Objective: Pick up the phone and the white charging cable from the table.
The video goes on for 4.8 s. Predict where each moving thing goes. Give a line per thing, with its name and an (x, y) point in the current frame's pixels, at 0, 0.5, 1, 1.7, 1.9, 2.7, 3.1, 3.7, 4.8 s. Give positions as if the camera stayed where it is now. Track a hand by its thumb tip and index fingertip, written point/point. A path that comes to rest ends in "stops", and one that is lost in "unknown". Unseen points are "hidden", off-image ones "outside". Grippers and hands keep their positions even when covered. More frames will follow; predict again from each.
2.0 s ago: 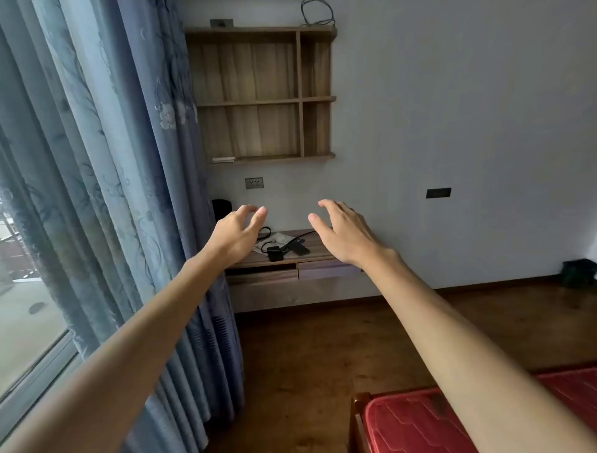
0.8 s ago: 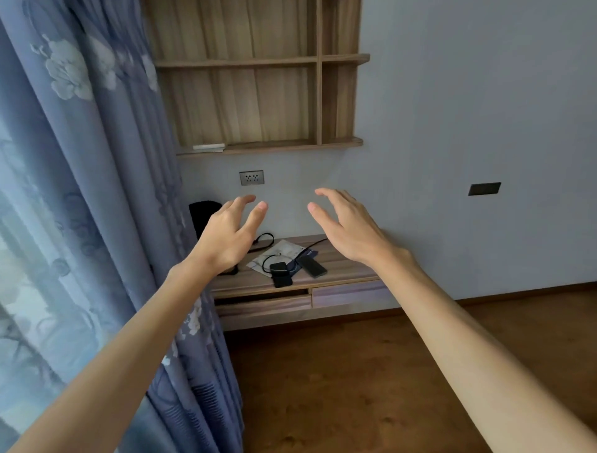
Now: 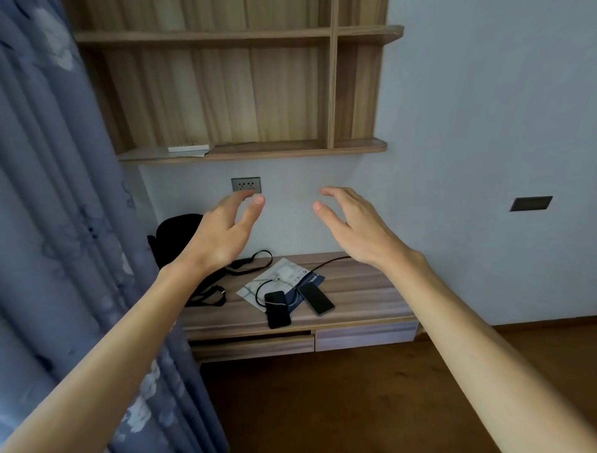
black-cased smartphone: (277, 309) (277, 309) (277, 309) (277, 309) (277, 309) (277, 309) (277, 309) (274, 307) (243, 299)
left hand: (258, 197)/(253, 189) (243, 176)/(246, 175) (252, 184)/(252, 184) (259, 191)/(256, 191) (258, 197)/(256, 197) (268, 261)/(268, 265) (271, 292)/(271, 294) (270, 303)/(269, 296) (257, 282)/(255, 284)
right hand: (318, 201)/(321, 187) (276, 172)/(286, 162) (275, 180)/(280, 174) (279, 188)/(281, 185) (279, 196)/(281, 193) (282, 250)/(286, 250) (283, 288)/(288, 286) (278, 307)/(290, 298) (281, 274)/(280, 280)

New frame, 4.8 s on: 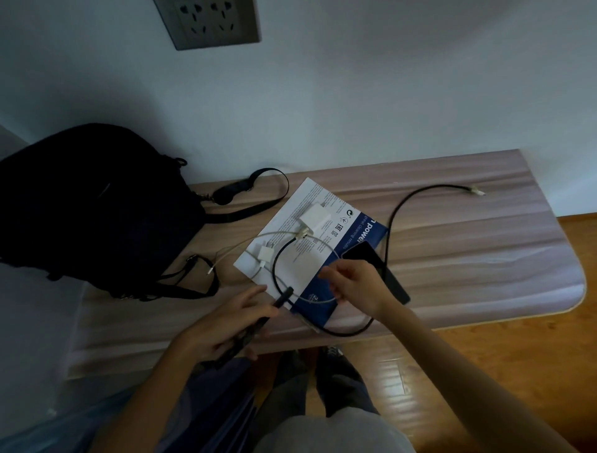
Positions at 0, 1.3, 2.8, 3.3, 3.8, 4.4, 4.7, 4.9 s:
black-cased smartphone: (254, 327) (206, 306) (250, 218) (235, 198) (239, 179) (243, 176) (292, 174) (353, 179)
white charging cable with plug: (266, 248) (294, 244) (305, 133) (330, 169) (335, 182) (349, 208) (391, 201) (448, 205)
left hand: (279, 307)/(271, 283) (210, 288)/(202, 272) (262, 184)/(301, 176) (244, 155)/(285, 154) (251, 140)/(285, 154) (261, 140)/(281, 149) (316, 138)/(342, 148) (391, 147)/(396, 144)
right hand: (324, 269)/(321, 281) (252, 256)/(250, 246) (310, 45)/(299, 88) (320, 118)/(301, 142) (297, 151)/(314, 194) (347, 112)/(349, 156) (426, 97)/(409, 153) (551, 96)/(511, 159)

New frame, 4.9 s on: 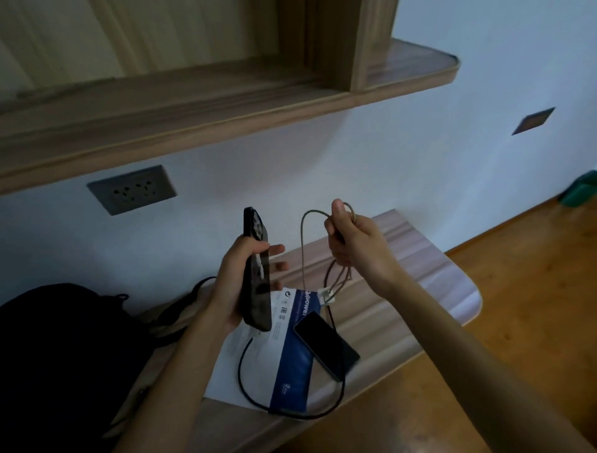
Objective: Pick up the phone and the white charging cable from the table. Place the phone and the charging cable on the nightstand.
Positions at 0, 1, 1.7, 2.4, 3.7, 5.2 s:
black-cased smartphone: (257, 270) outside outside outside outside outside
white charging cable with plug: (338, 266) outside outside outside outside outside
left hand: (267, 245)/(277, 240) outside outside outside outside outside
right hand: (335, 200)/(332, 235) outside outside outside outside outside

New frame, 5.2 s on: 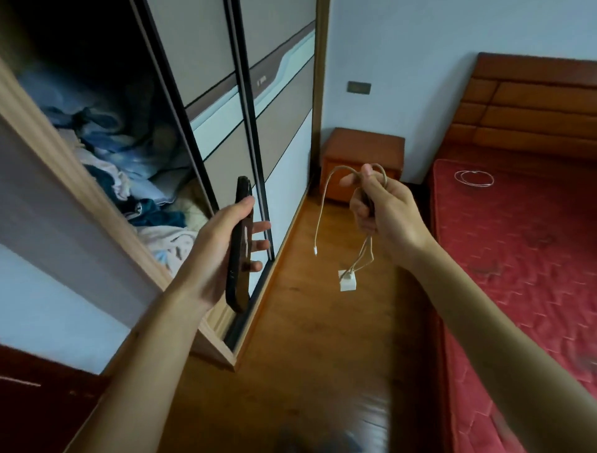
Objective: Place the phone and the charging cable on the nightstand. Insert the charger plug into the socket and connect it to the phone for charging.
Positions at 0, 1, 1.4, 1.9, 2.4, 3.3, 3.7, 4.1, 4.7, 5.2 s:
black-cased smartphone: (240, 245) (340, 86) (348, 69) (349, 47) (357, 46) (354, 94) (345, 126) (345, 136) stops
white charging cable with plug: (361, 245) (396, 102) (392, 88) (383, 70) (388, 65) (372, 90) (363, 116) (362, 122) (363, 124) (362, 128)
left hand: (253, 197)/(260, 205) (351, 62)/(349, 74) (359, 51)/(358, 62) (358, 35)/(358, 45) (365, 36)/(361, 47) (352, 86)/(350, 91) (342, 123)/(341, 120) (352, 137)/(341, 132) (348, 141)/(338, 135) (352, 140)/(351, 139)
right hand: (365, 166)/(341, 185) (402, 58)/(386, 69) (399, 53)/(387, 59) (390, 44)/(382, 49) (388, 49)/(384, 48) (374, 87)/(371, 85) (366, 113)/(362, 111) (366, 119)/(362, 118) (368, 121)/(364, 120) (368, 121)/(364, 128)

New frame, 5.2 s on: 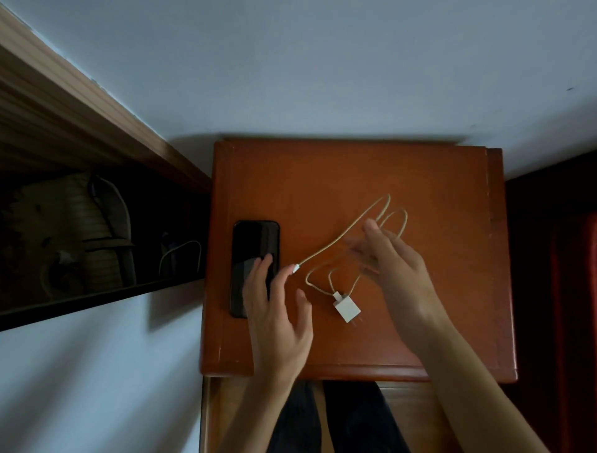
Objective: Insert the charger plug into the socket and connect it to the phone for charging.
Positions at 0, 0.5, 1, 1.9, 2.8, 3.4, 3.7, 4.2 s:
white charging cable with plug: (343, 262) (342, 253) (349, 242) (272, 164) (247, 97) (253, 90) (238, 60) (249, 85)
left hand: (301, 290)/(292, 267) (308, 312)/(318, 284) (333, 261)/(337, 241) (285, 63)/(241, 56) outside outside outside outside
right hand: (369, 220)/(350, 228) (333, 314)/(353, 302) (361, 279)/(363, 245) (296, 119)/(312, 26) outside outside outside (297, 16)/outside

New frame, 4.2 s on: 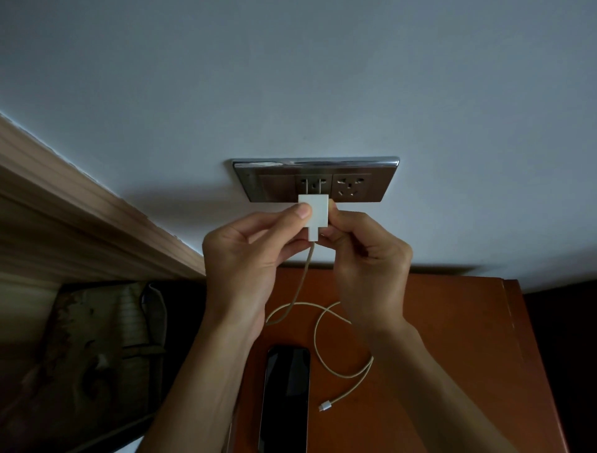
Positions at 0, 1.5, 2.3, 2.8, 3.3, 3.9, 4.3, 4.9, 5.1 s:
black-cased smartphone: (285, 400) (285, 400) (287, 394) (286, 396) outside outside outside outside outside
white charging cable with plug: (301, 285) (297, 294) (320, 303) (330, 325) (330, 375) (327, 387) (333, 375) (343, 362) (348, 383)
left hand: (306, 209)/(305, 210) (281, 212)/(291, 215) (304, 398)/(278, 373) (314, 429)/(279, 381) outside/(272, 425) outside/(265, 435) outside/(253, 432) outside/(275, 437) outside/(324, 429)
right hand: (333, 227)/(326, 211) (328, 232)/(336, 193) (336, 414)/(326, 396) outside outside outside outside outside outside

